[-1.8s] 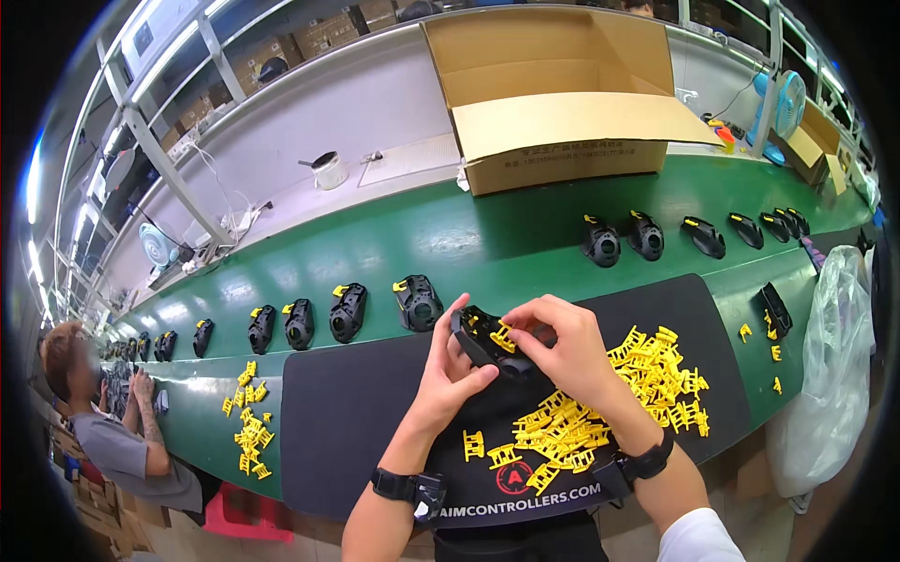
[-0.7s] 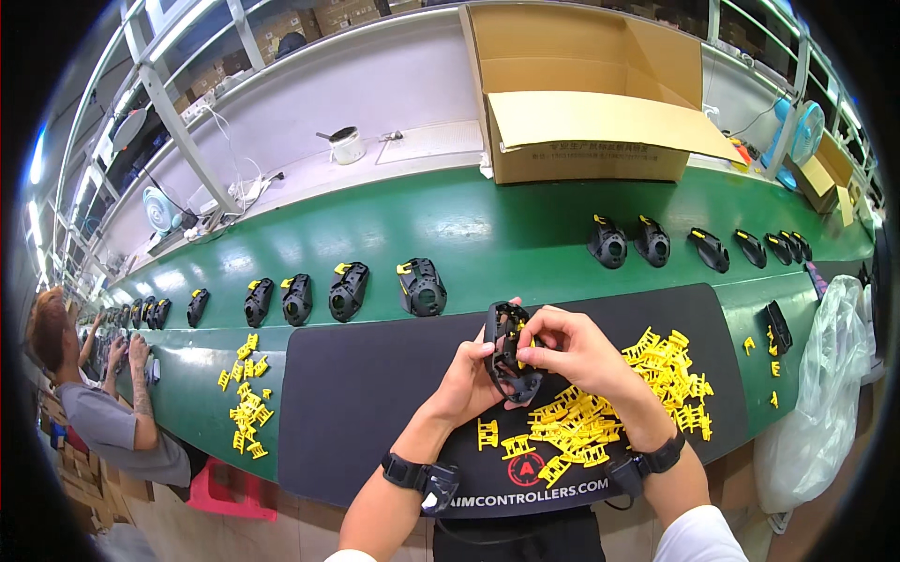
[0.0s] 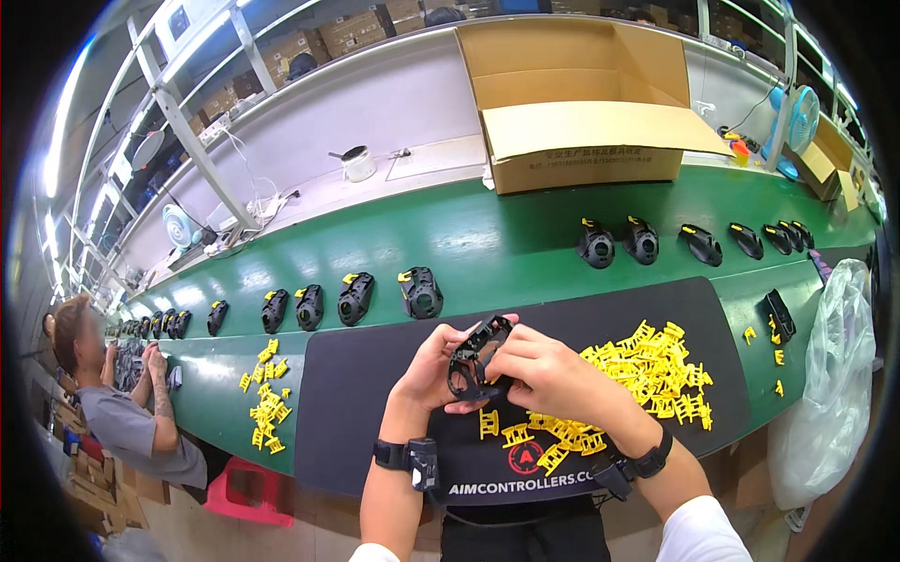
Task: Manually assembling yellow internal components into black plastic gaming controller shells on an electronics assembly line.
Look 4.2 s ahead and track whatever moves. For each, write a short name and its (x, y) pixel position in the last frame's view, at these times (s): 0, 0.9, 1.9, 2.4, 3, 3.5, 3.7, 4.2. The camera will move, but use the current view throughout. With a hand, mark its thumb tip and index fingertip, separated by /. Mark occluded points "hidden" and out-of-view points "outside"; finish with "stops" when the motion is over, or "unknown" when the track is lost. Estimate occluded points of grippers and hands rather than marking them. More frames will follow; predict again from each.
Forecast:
black plastic shell: (478, 358) (456, 290) stops
black plastic shell: (596, 243) (596, 243) (522, 325) (522, 328) (511, 340) (489, 347) (489, 345) (482, 268)
yellow plastic clip: hidden (603, 253) (527, 319) (529, 323) (531, 337) hidden hidden hidden
left hand: (460, 330)/(512, 324) (565, 273)/(528, 224) (524, 363)/(497, 285) (517, 355)/(500, 281) (496, 330)/(532, 308) (475, 319)/(514, 331) (477, 312)/(511, 335) (503, 278)/(463, 243)
right hand: (514, 384)/(496, 374) (608, 254)/(605, 252) (541, 313)/(543, 301) (540, 311)/(539, 299) (518, 349)/(527, 344) (526, 370)/(507, 357) (526, 374)/(505, 360) (549, 393)/(545, 384)

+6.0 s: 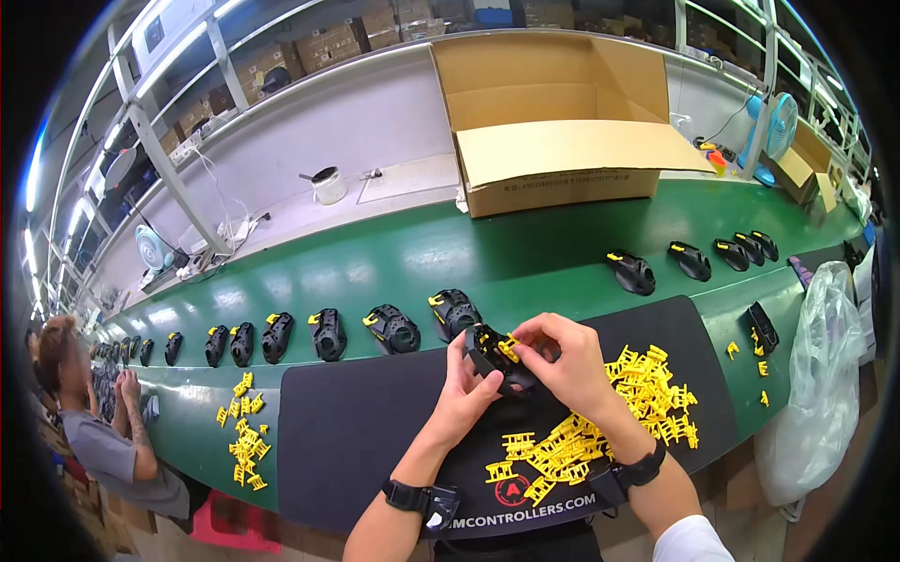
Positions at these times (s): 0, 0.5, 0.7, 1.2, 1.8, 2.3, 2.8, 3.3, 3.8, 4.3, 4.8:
black plastic shell: (499, 360) (498, 362) (500, 363) (494, 370) (470, 387) (429, 323) (443, 320) (457, 318) (470, 315) stops
black plastic shell: (630, 271) (630, 271) (630, 271) (630, 271) (630, 271) (630, 271) (596, 272) (576, 272) (503, 343) (515, 348) (513, 347)
yellow plastic clip: (508, 348) (508, 353) (506, 356) (507, 367) hidden hidden hidden hidden hidden hidden hidden
yellow plastic clip: hidden hidden hidden hidden hidden hidden (612, 271) (613, 262) (511, 343) (519, 335) (521, 339)
left hand: (496, 368)/(474, 324) (508, 377)/(481, 327) (501, 371)/(482, 330) (467, 345)/(504, 333) (455, 354)/(496, 369) (435, 298)/(405, 281) (521, 302)/(490, 272) (581, 274)/(564, 252) (494, 358)/(478, 306) (516, 374)/(499, 314) (519, 376)/(494, 315)
right hand: (521, 345)/(524, 334) (518, 347)/(518, 337) (517, 348)/(511, 337) (506, 378)/(505, 371) (511, 405)/(487, 396) (500, 473)/(490, 450) (611, 267)/(605, 257) (609, 264)/(616, 251) (518, 343)/(523, 329) (531, 332)/(535, 322) (531, 333)/(533, 324)

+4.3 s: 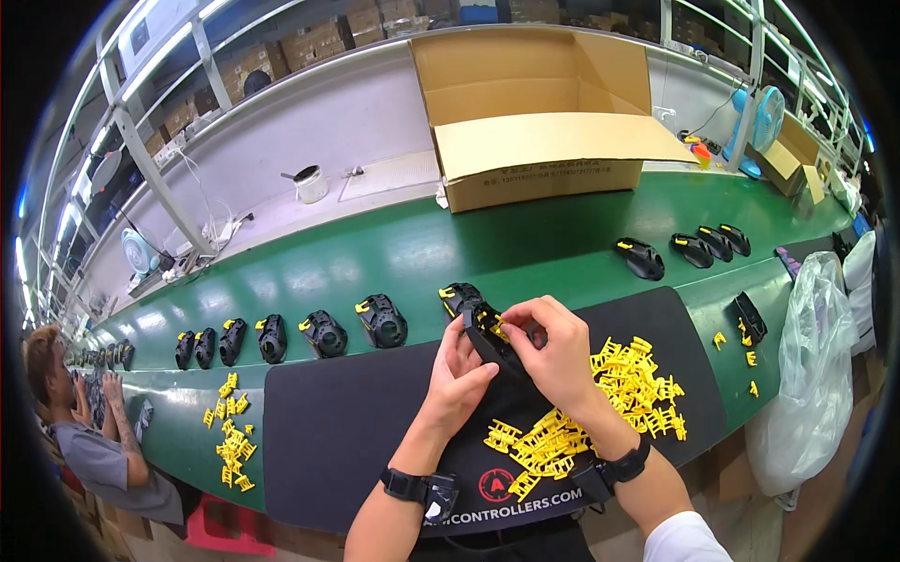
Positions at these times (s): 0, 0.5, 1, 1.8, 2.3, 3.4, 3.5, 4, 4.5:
black plastic shell: (492, 341) (490, 341) (485, 347) (478, 351) (460, 351) (484, 286) (487, 284) (468, 301) (468, 301)
black plastic shell: (640, 259) (640, 259) (640, 259) (640, 259) (640, 259) (640, 259) (640, 259) (640, 259) (594, 272)
yellow plastic clip: (496, 329) (499, 333) (496, 346) (491, 354) (479, 352) hidden hidden hidden hidden
left hand: (495, 369)/(477, 309) (498, 371)/(472, 310) (460, 345)/(479, 311) (453, 341)/(490, 320) (435, 331)/(478, 312) (496, 283)/(460, 261) (506, 292)/(471, 270) (577, 325)/(550, 325) (599, 276)/(568, 247)
right hand: (510, 326)/(513, 315) (509, 326)/(510, 317) (500, 346)/(499, 339) (496, 356)/(502, 346) (488, 384)/(483, 361) (510, 422)/(526, 406) (497, 436)/(505, 416) (596, 399)/(592, 384) (608, 413)/(615, 388)

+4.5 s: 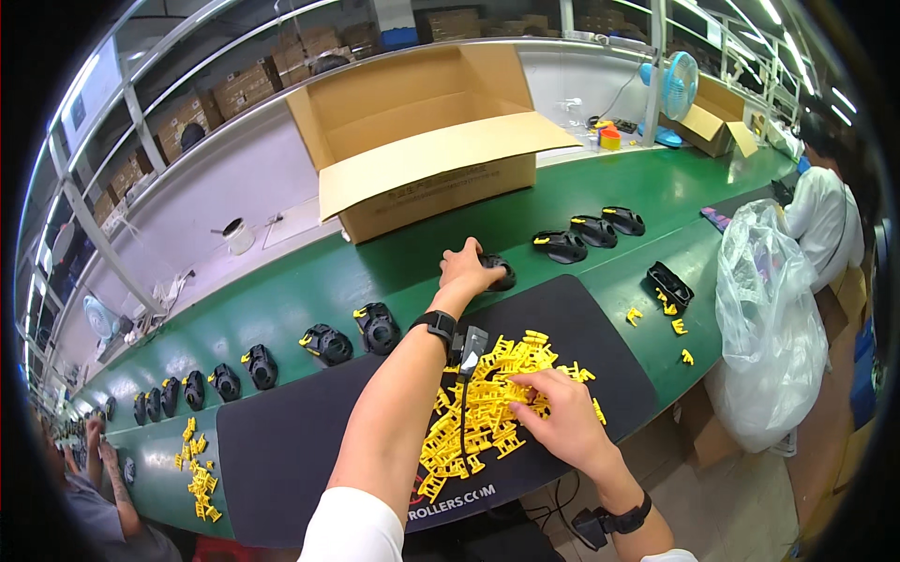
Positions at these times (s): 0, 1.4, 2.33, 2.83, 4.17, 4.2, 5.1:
black plastic shell: (494, 273) (331, 365) (336, 390) (344, 374) (364, 384) (364, 383) (340, 409)
yellow plastic clip: hidden (377, 357) (376, 354) (366, 373) (375, 382) (376, 380) (355, 424)
left hand: (504, 275)/(472, 252) (315, 357)/(346, 324) (320, 356)/(368, 340) (317, 354)/(362, 338) (339, 361)/(373, 335) (339, 360)/(373, 335) (342, 366)/(377, 380)
right hand: (514, 406)/(518, 381) (378, 356)/(380, 348) (381, 356)/(379, 345) (379, 369)/(375, 360) (381, 375)/(376, 369) (379, 379)/(375, 373) (386, 427)/(360, 420)

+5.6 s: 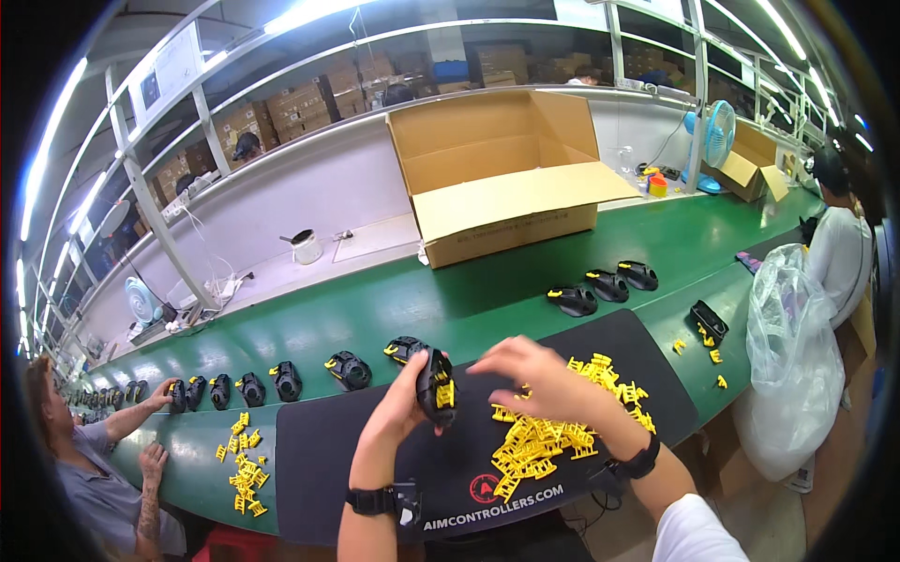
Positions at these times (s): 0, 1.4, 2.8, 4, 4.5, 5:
black plastic shell: (436, 388) hidden (475, 293) stops
black plastic shell: (571, 299) (571, 299) (518, 364) (525, 362) (531, 370) (508, 371)
yellow plastic clip: hidden (585, 302) (532, 356) (527, 368) (534, 376) hidden
left hand: (422, 352)/(448, 360) (483, 304)/(472, 287) (502, 381)/(503, 338) (524, 395)/(506, 339) (514, 395)/(524, 347) (465, 373)/(503, 363)
right hand: (497, 395)/(481, 374) (590, 298)/(581, 294) (538, 355)/(537, 347) (534, 363)/(526, 354) (531, 377)/(525, 373) (527, 406)/(515, 388)

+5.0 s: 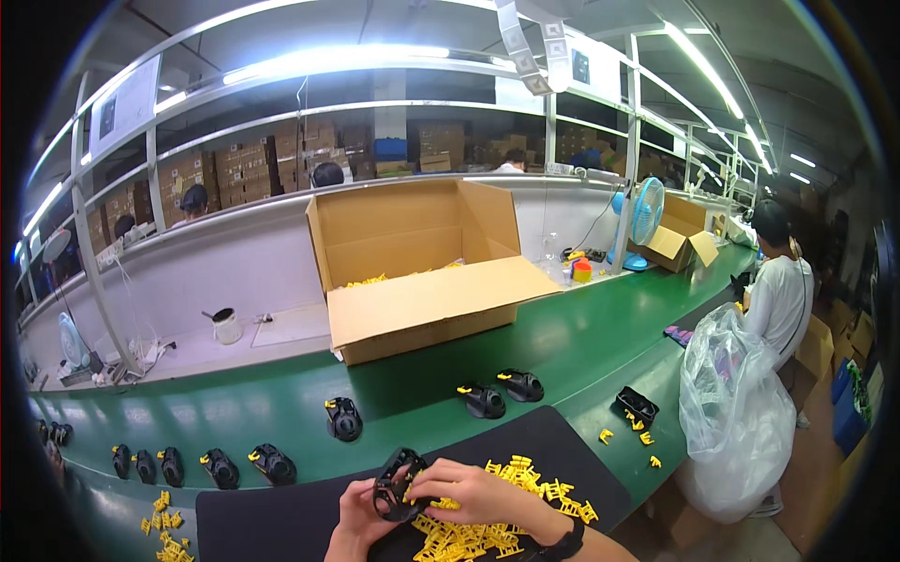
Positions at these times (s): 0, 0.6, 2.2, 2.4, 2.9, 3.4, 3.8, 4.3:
black plastic shell: (399, 485) (391, 476) (360, 423) stops
black plastic shell: (481, 400) (481, 400) (413, 465) (416, 474) (422, 476) (419, 472) (418, 476) (414, 483)
yellow plastic clip: hidden hidden (459, 439) (447, 463) (423, 473) (422, 467) (424, 470) (426, 485)
left hand: (364, 478)/(405, 467) (341, 482)/(378, 474) (406, 480)/(404, 435) (412, 493)/(408, 443) (436, 506)/(400, 442) (436, 501)/(398, 439) (438, 504)/(401, 441) (404, 500)/(409, 446)
right hand: (430, 513)/(414, 496) (419, 509)/(394, 492) (467, 445)/(459, 434) (458, 463)/(450, 461) (432, 470)/(430, 457) (431, 465)/(428, 453) (432, 466)/(429, 454) (427, 482)/(423, 480)

